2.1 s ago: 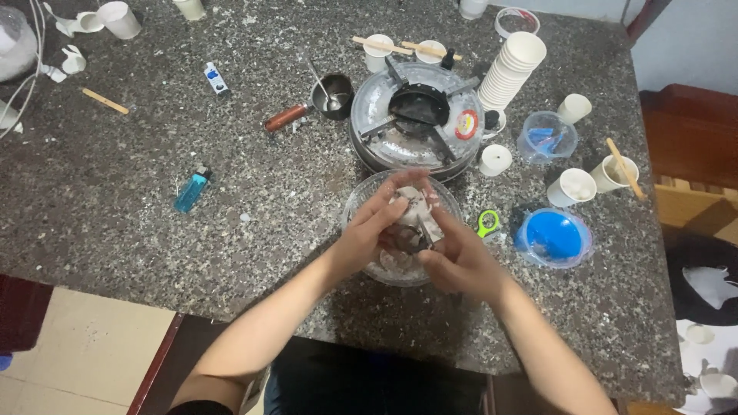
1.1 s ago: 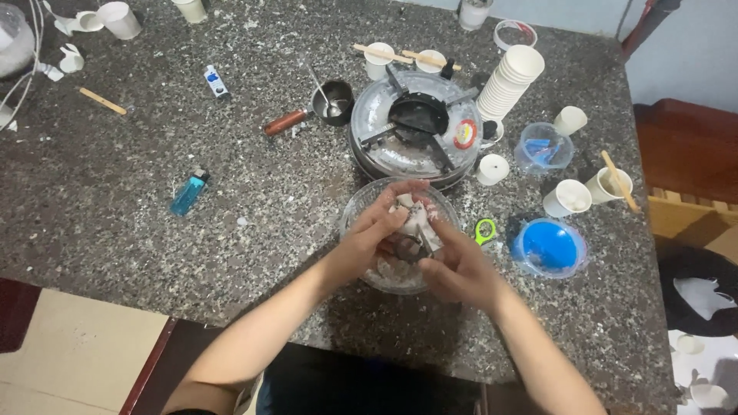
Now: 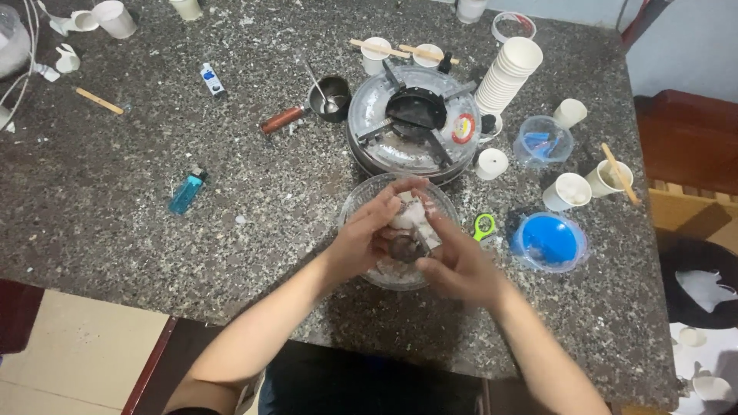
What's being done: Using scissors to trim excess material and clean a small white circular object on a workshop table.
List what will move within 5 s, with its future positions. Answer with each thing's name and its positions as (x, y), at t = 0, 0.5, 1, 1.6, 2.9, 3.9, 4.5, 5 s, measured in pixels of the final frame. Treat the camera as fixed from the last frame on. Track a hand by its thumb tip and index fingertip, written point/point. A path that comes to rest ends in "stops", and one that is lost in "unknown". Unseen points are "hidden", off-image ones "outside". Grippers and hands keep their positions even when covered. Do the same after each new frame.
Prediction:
black metal scissors: (429, 261) (431, 256) (464, 238) (455, 260) (458, 258) (451, 259) (442, 263) (420, 264)
small round white wax piece: (407, 210) (410, 207) (411, 194) (400, 201) (406, 205) (407, 203) (399, 208) (397, 206)
left hand: (402, 203)/(428, 182) (404, 208)/(424, 182) (404, 204)/(417, 170) (398, 203)/(416, 167) (420, 218)/(429, 187) (413, 206)/(426, 175) (396, 197)/(413, 176) (388, 182)/(410, 184)
right hand: (415, 260)/(412, 197) (421, 259)/(421, 200) (445, 231)/(443, 185) (437, 245)/(417, 229) (434, 237)/(413, 243) (428, 241)/(408, 232) (424, 253)/(407, 200) (406, 268)/(398, 211)

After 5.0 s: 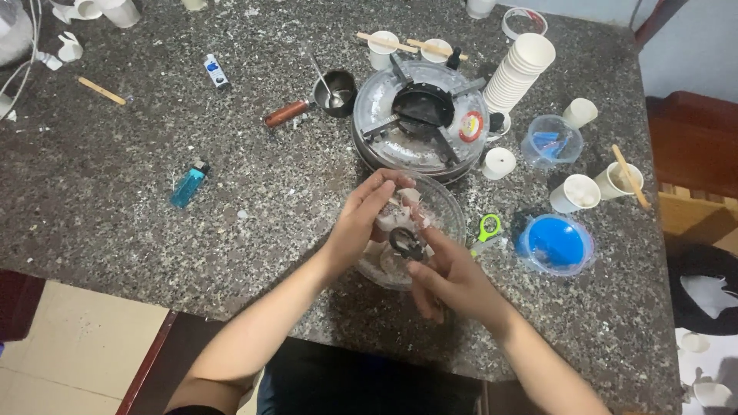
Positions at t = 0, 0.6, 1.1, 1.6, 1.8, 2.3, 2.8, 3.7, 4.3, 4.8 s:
black metal scissors: (423, 265) (463, 260) (442, 258) (453, 257) (444, 258) (447, 262) (440, 256) (451, 263) (458, 264) (462, 261)
left hand: (392, 181)/(415, 183) (401, 181)/(430, 178) (397, 191)/(425, 188) (392, 188)/(416, 185) (398, 195)/(426, 189) (392, 189)/(422, 185) (398, 190)/(421, 189) (393, 192)/(417, 188) (398, 180)/(425, 173) (404, 193)/(427, 195)
right hand: (409, 269)/(401, 211) (458, 232)/(422, 207) (442, 233)/(419, 199) (445, 229)/(418, 204) (437, 230)/(416, 196) (444, 235)/(421, 193) (438, 233)/(420, 195) (447, 231)/(417, 207) (451, 236)/(417, 210) (458, 234)/(419, 219)

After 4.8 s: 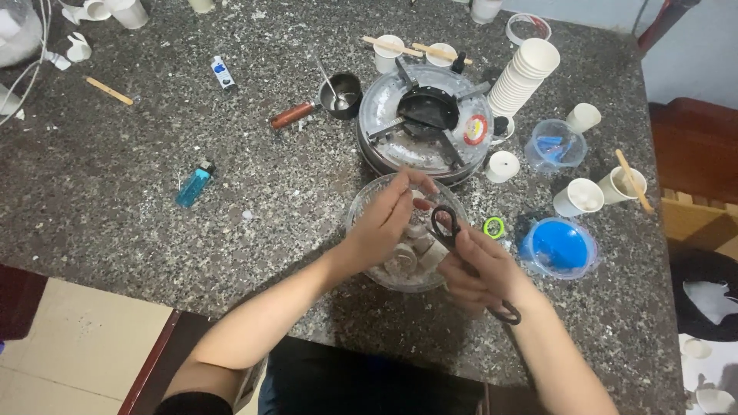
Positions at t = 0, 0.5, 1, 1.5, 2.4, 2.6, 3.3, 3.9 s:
black metal scissors: (468, 263) (450, 249) (464, 253) (457, 254) (473, 250) (470, 251) stops
small round white wax piece: (416, 204) (413, 202) (422, 192) (425, 199) (432, 189) (431, 191) stops
left hand: (411, 195)/(434, 196) (403, 187)/(426, 173) (428, 196)/(440, 170) (427, 210)/(430, 155) (438, 202)/(449, 160) (433, 199)/(448, 161) (435, 197)/(447, 166) (440, 201)/(451, 169)
right hand: (464, 236)/(425, 220) (440, 236)/(428, 209) (464, 226)/(436, 195) (462, 222)/(423, 213) (475, 220)/(444, 191) (472, 223)/(451, 190) (476, 222)/(447, 193) (473, 227)/(446, 193)

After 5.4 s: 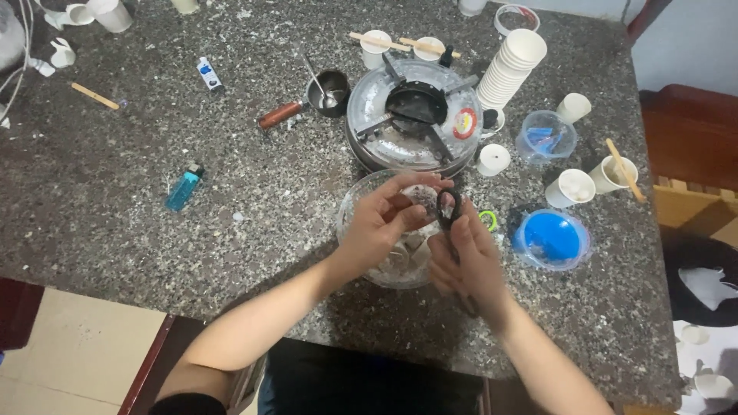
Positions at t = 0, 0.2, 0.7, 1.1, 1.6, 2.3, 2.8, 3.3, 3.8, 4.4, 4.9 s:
right hand: (468, 219)/(434, 188) (468, 220)/(435, 191) (462, 217)/(431, 202) (465, 218)/(431, 199) (465, 221)/(434, 189) (466, 216)/(446, 201) (463, 219)/(437, 186) (459, 211)/(434, 196) (461, 216)/(431, 191) (461, 214)/(434, 201) (464, 217)/(438, 194)

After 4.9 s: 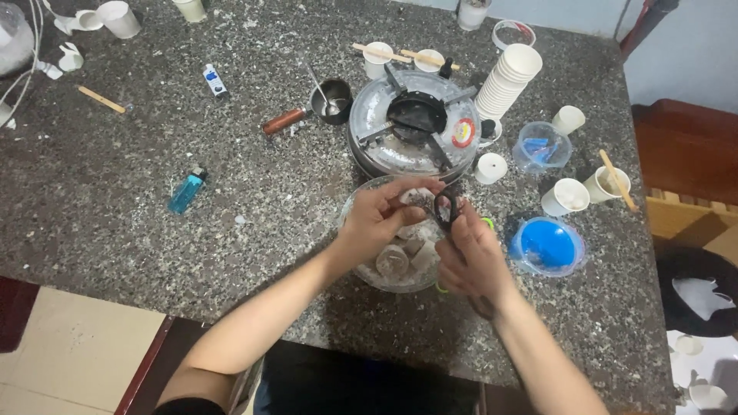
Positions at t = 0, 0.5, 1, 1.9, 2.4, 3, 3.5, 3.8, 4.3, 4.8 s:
black metal scissors: (461, 250) (457, 248) (453, 252) (450, 250) (459, 250) (446, 249) (460, 253) (458, 250) (467, 250) (472, 252)
right hand: (464, 220)/(439, 198) (462, 215)/(435, 200) (462, 220)/(437, 205) (459, 224)/(434, 215) (466, 217)/(436, 202) (449, 225)/(436, 210) (466, 221)/(436, 200) (461, 218)/(434, 199) (466, 218)/(455, 250) (473, 219)/(468, 259)

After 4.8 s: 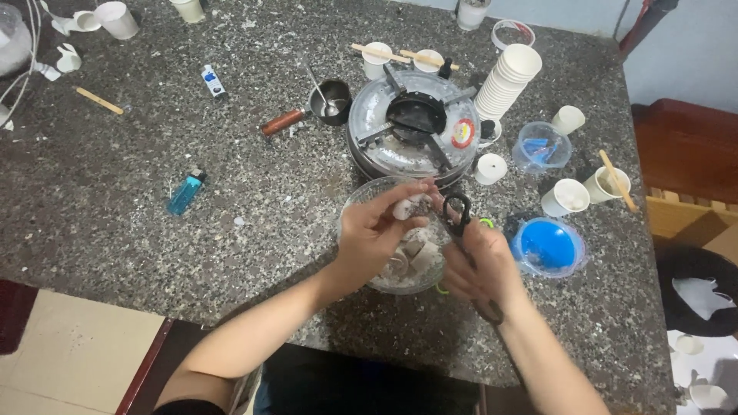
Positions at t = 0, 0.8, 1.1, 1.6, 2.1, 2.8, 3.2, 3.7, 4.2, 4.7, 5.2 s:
left hand: (426, 220)/(424, 186) (429, 227)/(432, 191) (429, 228)/(434, 190) (426, 226)/(429, 191) (424, 225)/(427, 190) (425, 228)/(428, 194) (428, 223)/(434, 181) (422, 228)/(431, 197) (426, 227)/(436, 195) (426, 231)/(435, 198) (413, 212)/(426, 179)
right hand: (471, 222)/(466, 261) (473, 223)/(439, 219) (472, 224)/(439, 225) (471, 224)/(457, 250) (469, 224)/(450, 250) (466, 227)/(441, 221) (471, 232)/(447, 235) (473, 223)/(438, 223) (473, 218)/(439, 211) (469, 225)/(436, 206) (475, 226)/(437, 199)

